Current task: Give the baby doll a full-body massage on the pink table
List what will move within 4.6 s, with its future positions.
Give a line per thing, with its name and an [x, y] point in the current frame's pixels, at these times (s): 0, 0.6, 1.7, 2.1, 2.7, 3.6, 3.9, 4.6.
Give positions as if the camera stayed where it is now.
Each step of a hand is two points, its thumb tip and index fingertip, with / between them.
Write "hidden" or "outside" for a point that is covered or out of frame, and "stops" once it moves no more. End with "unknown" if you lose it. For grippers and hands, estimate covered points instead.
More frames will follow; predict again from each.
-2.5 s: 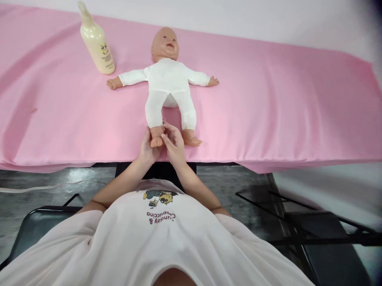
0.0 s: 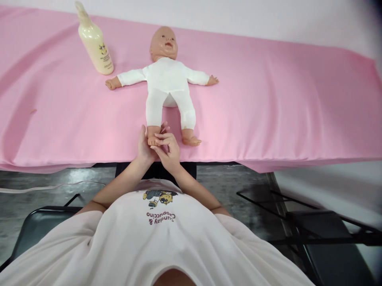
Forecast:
left hand: [144, 124]/[162, 121] [148, 125]/[161, 122] [146, 127]/[163, 125] [146, 126]/[163, 125] [146, 126]/[167, 123] [155, 131]/[163, 123] unknown
right hand: [151, 145]/[155, 145] [159, 141]/[157, 141] [152, 144]/[149, 143] [158, 142]/[150, 144] [154, 144]/[161, 131] [155, 143]/[156, 134] [166, 144]/[168, 134] [181, 142]/[189, 128]

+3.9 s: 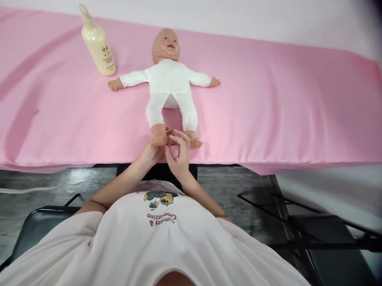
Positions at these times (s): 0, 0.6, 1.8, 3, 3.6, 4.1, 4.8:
right hand: [168, 145]/[169, 135] [182, 143]/[191, 130] [170, 137]/[170, 136] [178, 140]/[171, 138] [171, 140]/[170, 135] [169, 141]/[166, 132] [170, 141]/[166, 130]

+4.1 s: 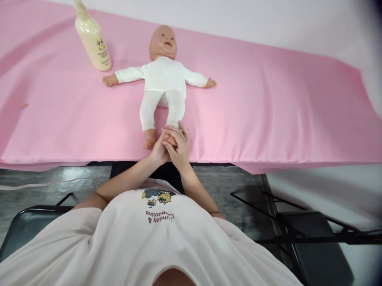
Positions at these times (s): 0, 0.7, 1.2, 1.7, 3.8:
left hand: [166, 129]/[175, 124] [168, 131]/[174, 126] [165, 126]/[174, 132] [178, 133]/[176, 120] [163, 37]/[151, 33]
right hand: [164, 140]/[162, 131] [166, 139]/[162, 129] [167, 137]/[169, 140] [183, 133]/[178, 132] [182, 129]/[182, 119]

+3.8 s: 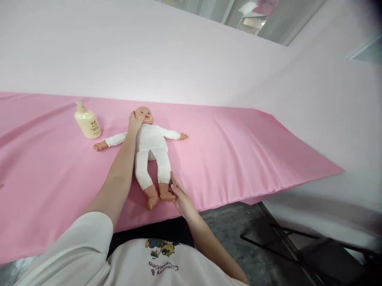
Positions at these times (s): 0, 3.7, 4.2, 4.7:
right hand: [170, 184]/[168, 172] [158, 156]/[160, 141] [155, 161]/[155, 144] [154, 159]/[154, 145]

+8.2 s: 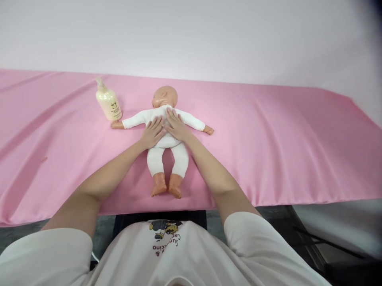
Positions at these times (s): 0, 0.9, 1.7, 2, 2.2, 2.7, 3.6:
left hand: [163, 130]/[164, 119] [160, 125]/[158, 115] [162, 128]/[148, 116] [156, 123]/[154, 114] [159, 125]/[159, 116] [160, 128]/[161, 118] [160, 127]/[155, 116]
right hand: [163, 125]/[166, 111] [174, 117]/[179, 109] [166, 122]/[169, 110] [153, 140]/[154, 130] [160, 140]/[160, 144] [169, 123]/[171, 112] [162, 124]/[162, 115]

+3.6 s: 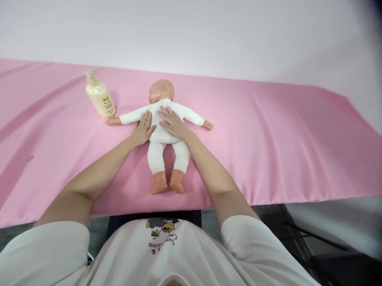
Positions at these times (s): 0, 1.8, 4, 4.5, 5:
left hand: [156, 125]/[151, 113] [160, 133]/[160, 128] [163, 114]/[161, 115] [161, 134]/[161, 124] [157, 137]/[160, 134]
right hand: [157, 121]/[157, 112] [169, 134]/[171, 139] [166, 115]/[166, 111] [168, 135]/[164, 125] [174, 136]/[169, 130]

